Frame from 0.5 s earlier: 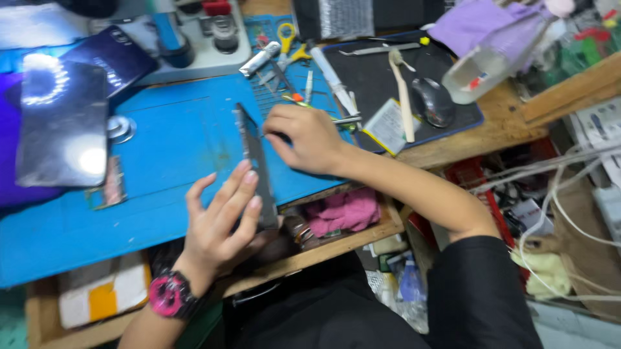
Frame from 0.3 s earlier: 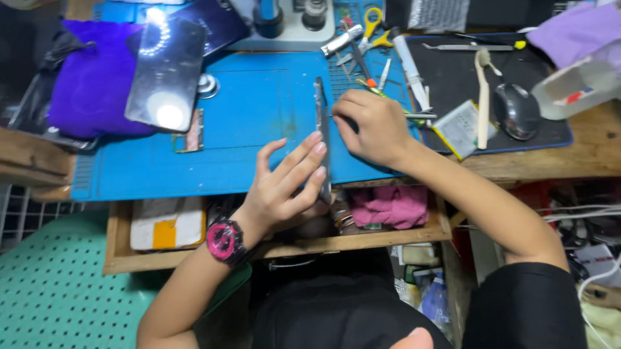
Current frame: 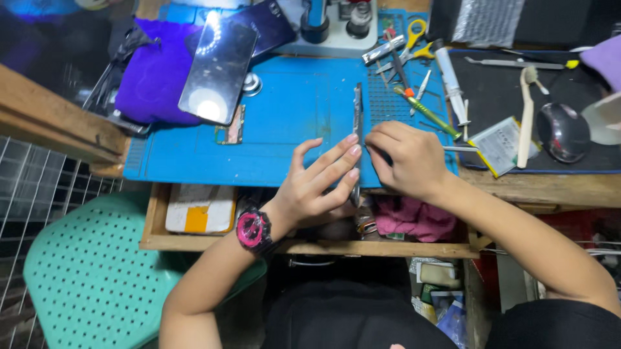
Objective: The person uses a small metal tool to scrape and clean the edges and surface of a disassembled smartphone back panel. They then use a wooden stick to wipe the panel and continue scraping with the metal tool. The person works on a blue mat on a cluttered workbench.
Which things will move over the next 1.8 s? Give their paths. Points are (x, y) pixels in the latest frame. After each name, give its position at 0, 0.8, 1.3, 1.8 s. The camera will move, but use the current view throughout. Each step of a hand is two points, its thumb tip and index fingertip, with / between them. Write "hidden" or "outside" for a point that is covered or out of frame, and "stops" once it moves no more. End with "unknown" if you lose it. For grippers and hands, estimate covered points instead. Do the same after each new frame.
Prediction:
dark smartphone back panel: (357, 143) (364, 140) (360, 141) (369, 134)
thin metal scraping tool: (451, 148) (463, 152) (452, 132) (462, 162)
left hand: (357, 194)/(352, 178) (363, 192)/(355, 173) (363, 193)/(352, 174) (372, 186)/(360, 167)
right hand: (369, 147)/(368, 140) (382, 159)/(382, 154) (373, 135)/(372, 128) (385, 170)/(383, 164)

